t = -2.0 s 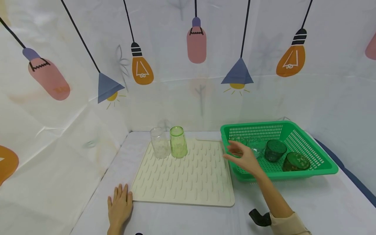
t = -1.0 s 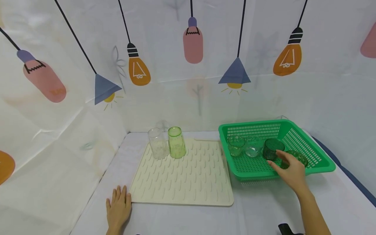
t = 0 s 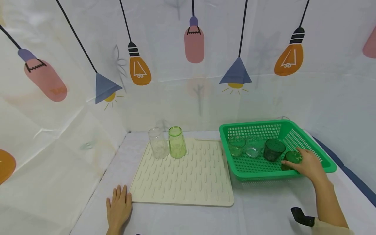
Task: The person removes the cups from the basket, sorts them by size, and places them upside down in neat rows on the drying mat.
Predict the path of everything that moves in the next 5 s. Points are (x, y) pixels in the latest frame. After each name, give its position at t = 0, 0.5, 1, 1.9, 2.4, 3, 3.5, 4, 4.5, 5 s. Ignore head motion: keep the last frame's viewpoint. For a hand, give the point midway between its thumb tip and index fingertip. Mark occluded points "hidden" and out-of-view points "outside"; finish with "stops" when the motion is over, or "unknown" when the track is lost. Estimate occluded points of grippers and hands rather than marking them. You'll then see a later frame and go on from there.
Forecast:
short amber glass: (293, 161) (291, 161) (291, 158) (292, 152) (283, 152) (264, 152) (245, 152) (228, 157) (219, 159) (217, 160)
right hand: (294, 156) (295, 160) (297, 158) (298, 148) (287, 148) (268, 148) (249, 149) (230, 154) (221, 155) (219, 158)

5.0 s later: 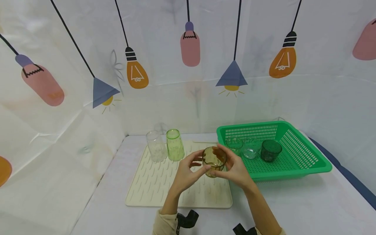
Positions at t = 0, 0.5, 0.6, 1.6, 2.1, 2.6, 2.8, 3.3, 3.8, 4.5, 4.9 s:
short amber glass: (214, 161) (210, 161) (210, 161) (208, 162) (211, 165) (211, 165) (212, 165) (206, 161) (189, 156) (164, 160) (156, 163)
left hand: (208, 161) (212, 161) (212, 161) (201, 160) (205, 165) (183, 170) (163, 174) (129, 189) (128, 193) stops
right hand: (216, 159) (212, 162) (212, 163) (218, 169) (217, 166) (218, 164) (218, 163) (213, 159) (194, 153) (167, 157) (155, 161)

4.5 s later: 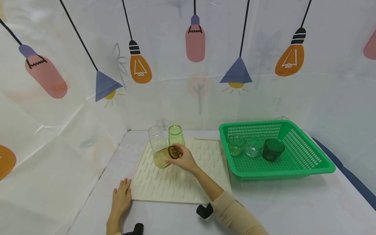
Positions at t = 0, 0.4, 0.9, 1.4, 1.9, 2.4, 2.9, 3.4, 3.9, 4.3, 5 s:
short amber glass: (166, 156) (157, 159) (151, 163) stops
right hand: (169, 154) (157, 157) (149, 160) (143, 161) (149, 158) (174, 154) (212, 153) (256, 151) (275, 145) stops

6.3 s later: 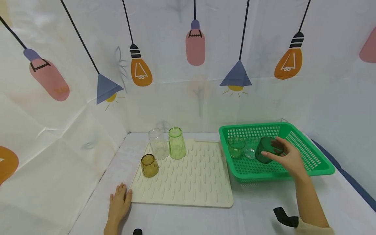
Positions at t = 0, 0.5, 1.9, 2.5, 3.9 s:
short smoky gray glass: (269, 149) (254, 155) (218, 165) (211, 168) (204, 168)
left hand: (125, 191) (126, 190) (183, 170) (201, 166) (205, 167)
right hand: (275, 146) (258, 152) (219, 163) (212, 166) (206, 171)

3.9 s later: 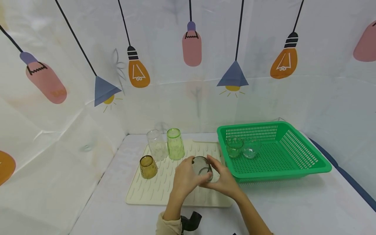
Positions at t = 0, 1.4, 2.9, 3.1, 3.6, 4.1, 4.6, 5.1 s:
short smoky gray glass: (201, 168) (203, 165) (183, 162) (178, 161) (171, 165) (166, 167) stops
left hand: (203, 167) (188, 169) (123, 195) stops
right hand: (204, 171) (208, 165) (185, 160) (180, 160) (173, 162) (164, 166) (161, 166) (166, 163)

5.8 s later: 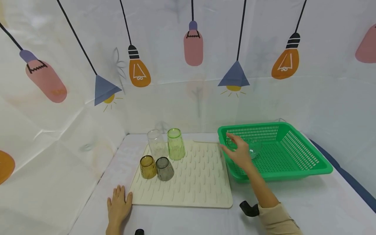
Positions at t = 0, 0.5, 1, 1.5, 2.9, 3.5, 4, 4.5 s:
short clear glass: (253, 149) (253, 149) (251, 148) (253, 148) (248, 152) (234, 156) (220, 158) (210, 162)
right hand: (225, 142) (252, 141) (255, 145) (256, 147) (251, 150) (236, 154) (220, 158) (209, 162)

